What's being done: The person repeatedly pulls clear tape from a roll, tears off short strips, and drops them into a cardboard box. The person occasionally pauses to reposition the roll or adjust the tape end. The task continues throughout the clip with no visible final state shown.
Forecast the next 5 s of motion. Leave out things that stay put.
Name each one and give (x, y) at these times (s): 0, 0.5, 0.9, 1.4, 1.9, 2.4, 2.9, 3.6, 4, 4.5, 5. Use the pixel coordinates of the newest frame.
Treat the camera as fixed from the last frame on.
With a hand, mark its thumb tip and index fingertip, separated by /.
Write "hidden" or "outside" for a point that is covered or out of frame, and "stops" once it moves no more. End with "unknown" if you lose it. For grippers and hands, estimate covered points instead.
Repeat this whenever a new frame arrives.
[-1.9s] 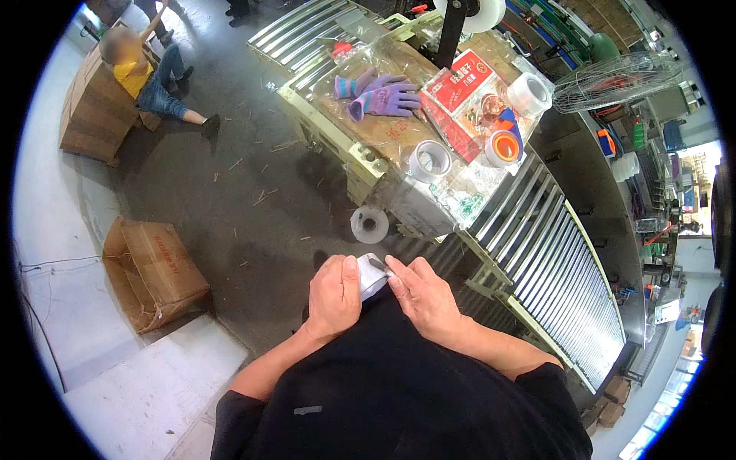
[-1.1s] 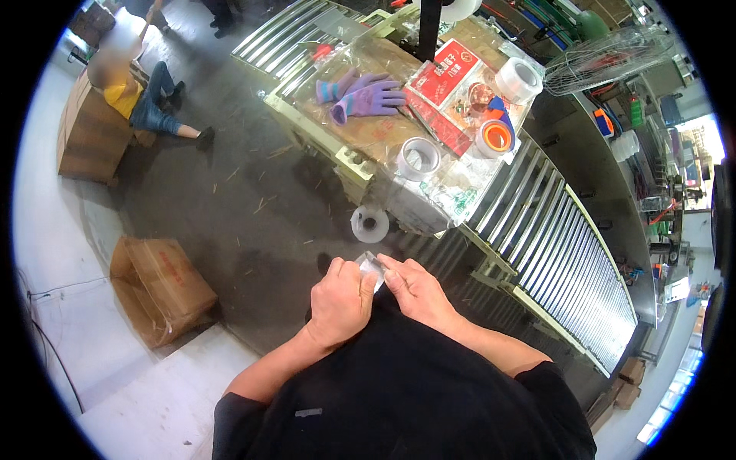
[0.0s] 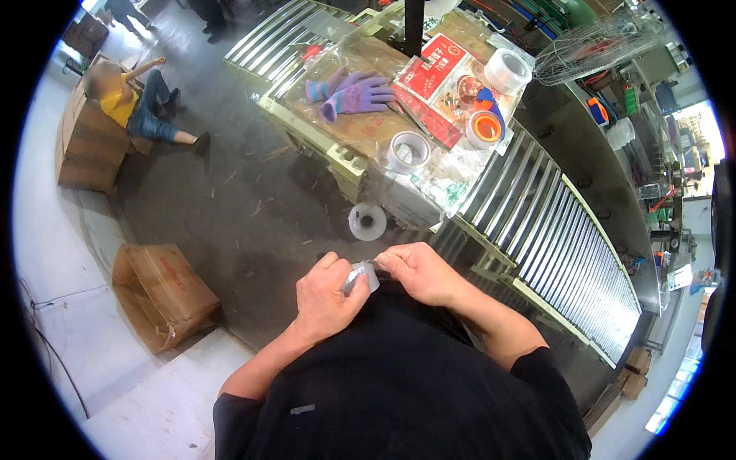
roll of clear packing tape: (360, 278) (318, 266) (338, 273) (352, 288) (363, 289) (369, 295) (342, 254) (338, 263) stops
small metal knife: (376, 264) (433, 220) (424, 183) (453, 163) stops
left hand: (360, 278)/(345, 283) (310, 245)/(302, 258) (336, 253)/(322, 262) (349, 265)/(349, 261) (368, 266)/(369, 266) (371, 279)/(385, 245) (352, 266)/(328, 235) (338, 256)/(336, 236) (340, 263)/(338, 242) (344, 277)/(332, 265) (326, 271)/(312, 256)
right hand: (381, 259)/(383, 272) (443, 232)/(443, 233) (414, 192)/(414, 179) (376, 271)/(377, 266) (385, 268)/(391, 265) (388, 285)/(378, 284) (359, 270)/(364, 273) (357, 262)/(358, 270) (356, 260)/(370, 276) (359, 263)/(363, 259) (360, 264)/(360, 258)

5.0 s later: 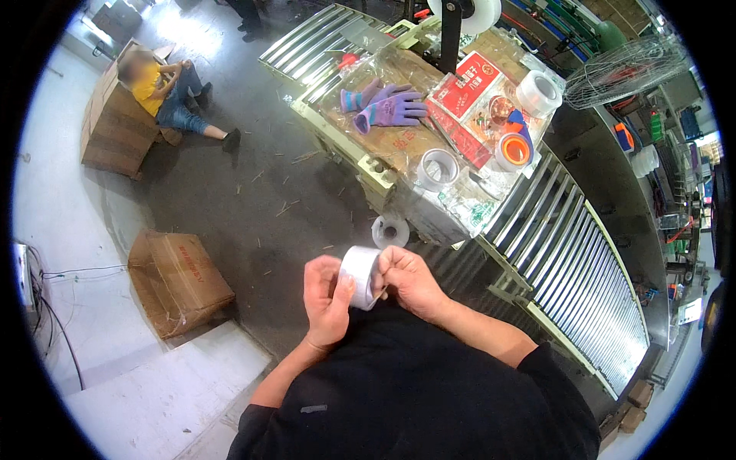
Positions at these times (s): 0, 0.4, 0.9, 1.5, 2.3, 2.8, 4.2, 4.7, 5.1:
roll of clear packing tape: (361, 277) (352, 276) (346, 263) (328, 252) (324, 233) (322, 224) (383, 292) (366, 271) (339, 239)
strip of clear tape: hidden hidden (382, 265) (379, 249) (383, 234) (388, 237) (453, 245) (449, 245) (425, 227)
left hand: (348, 280)/(336, 264) (360, 297)/(354, 246) (329, 268)/(329, 236) (312, 238)/(313, 228) (305, 224)/(301, 211) (302, 211)/(302, 194) (391, 308)/(386, 270) (374, 292)/(360, 266) (338, 260)/(325, 241)
right hand: (381, 276)/(382, 270) (361, 279)/(371, 292) (408, 243)/(411, 258) (426, 231)/(429, 249) (438, 233)/(439, 256) (448, 244)/(440, 267) (510, 193)/(499, 197) (495, 210)/(487, 215) (491, 204)/(484, 210)

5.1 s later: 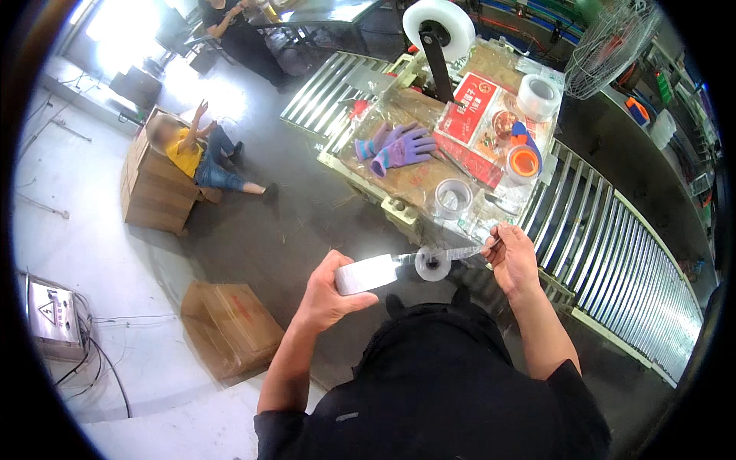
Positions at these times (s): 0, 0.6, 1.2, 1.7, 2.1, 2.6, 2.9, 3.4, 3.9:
roll of clear packing tape: (366, 276) (293, 244) (269, 236) (249, 238) (255, 224) (343, 258) (286, 325) (274, 392) (285, 405)
strip of clear tape: (443, 255) (380, 242) (344, 259) (404, 261) (476, 290) (404, 263) (281, 302) (207, 353) (226, 345)
left hand: (366, 294)/(354, 279) (290, 248)/(276, 231) (263, 243)/(264, 225) (254, 240)/(251, 223) (259, 226)/(259, 215) (339, 252)/(363, 241) (283, 319)/(292, 306) (273, 391)/(269, 383) (286, 405)/(280, 397)
right hand: (506, 221)/(500, 229) (491, 219)/(486, 226) (489, 225)/(484, 230) (505, 229)/(504, 232) (517, 247)/(515, 250) (433, 258)/(428, 248) (335, 280)/(329, 279) (223, 322)/(223, 319) (241, 335)/(239, 330)

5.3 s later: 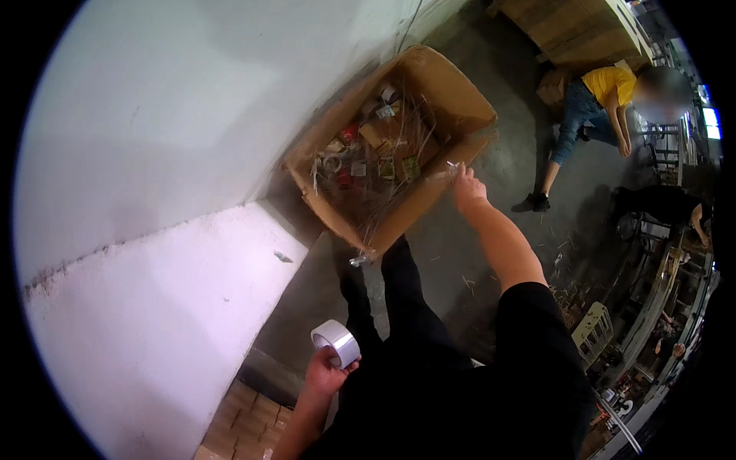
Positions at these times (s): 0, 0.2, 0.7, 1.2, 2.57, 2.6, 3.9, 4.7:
roll of clear packing tape: (336, 344) (332, 338) (354, 284) (456, 387) (482, 443) (481, 442) (487, 456) (486, 448)
left hand: (325, 345)/(340, 341) (324, 340)/(338, 334) (355, 301)/(362, 276) (446, 361)/(458, 361) (475, 436)/(491, 440) (475, 437)/(491, 441) (489, 450)/(494, 452) (486, 439)/(491, 440)
right hand: (461, 191)/(463, 175) (460, 182)/(464, 176) (422, 324)/(406, 301) (474, 424)/(476, 402) (479, 448)/(488, 434) (479, 449)/(488, 435) outside/(483, 458) (484, 459)/(484, 453)

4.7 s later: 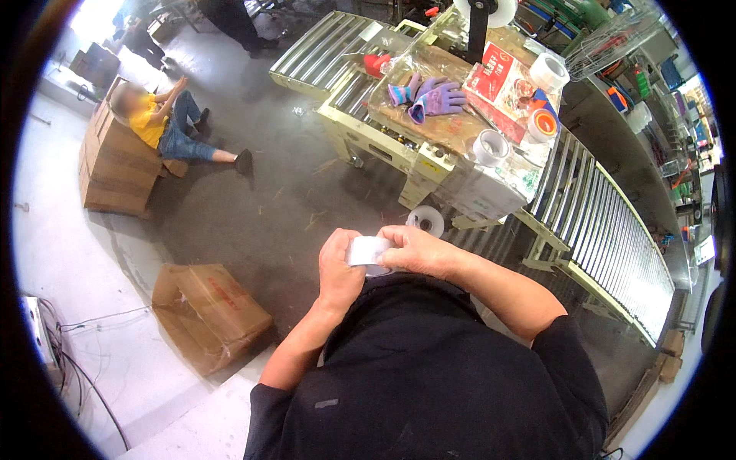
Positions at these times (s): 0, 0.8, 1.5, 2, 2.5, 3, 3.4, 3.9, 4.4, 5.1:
roll of clear packing tape: (369, 254) (374, 263) (369, 255) (364, 255) (354, 233) (375, 213) (371, 218) (362, 254) (356, 235) (368, 254)
small metal knife: (523, 155) (523, 155) (523, 155) (523, 155) (523, 155) (523, 155) (523, 155) (523, 155) (519, 175) (376, 268)
left hand: (361, 251)/(359, 244) (363, 262)/(364, 250) (355, 247)/(356, 245) (351, 248)/(351, 243) (349, 235)/(365, 227) (364, 229)/(355, 212) (370, 228)/(369, 221) (339, 236)/(355, 237) (331, 232)/(350, 227) (375, 270)/(377, 256)
right hand: (380, 263)/(376, 258) (401, 262)/(382, 261) (390, 252)/(390, 264) (396, 252)/(378, 262) (369, 252)/(361, 233) (399, 189)/(392, 208) (387, 205)/(377, 216) (521, 160)/(527, 150) (517, 159)/(518, 159) (386, 267)/(387, 282)

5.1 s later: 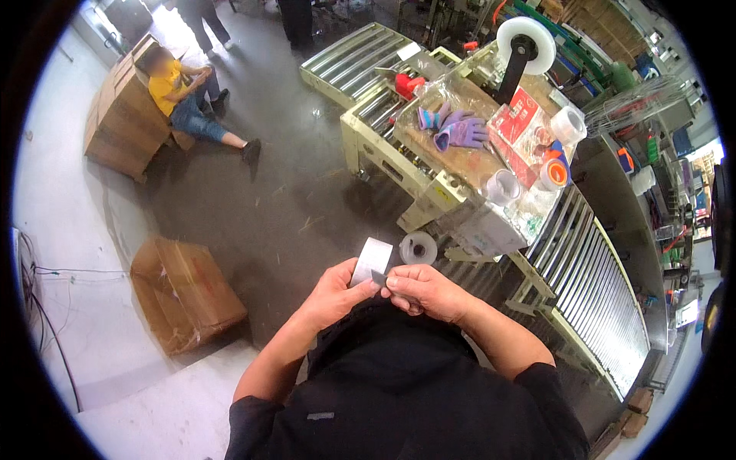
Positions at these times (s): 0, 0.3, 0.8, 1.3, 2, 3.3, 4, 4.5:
roll of clear packing tape: (371, 266) (372, 283) (377, 294) (381, 300) (377, 302) (391, 282) (401, 290) (397, 294)
small metal knife: (383, 281) (383, 297) (388, 308) (390, 312) (391, 312) (419, 289) hidden hidden
left hand: (377, 283)/(380, 270) (381, 306)/(383, 292) (389, 317)/(386, 302) (388, 324)/(380, 304) (390, 322)/(378, 315) (393, 292)/(393, 292) (396, 294)/(394, 296) (401, 304)/(399, 299)
right hand: (391, 281)/(388, 297) (389, 295)/(392, 312) (394, 308)/(400, 321) (398, 314)/(400, 329) (399, 314)/(400, 330) (415, 296)/(410, 277) (422, 298)/(426, 294) (423, 280)/(426, 284)

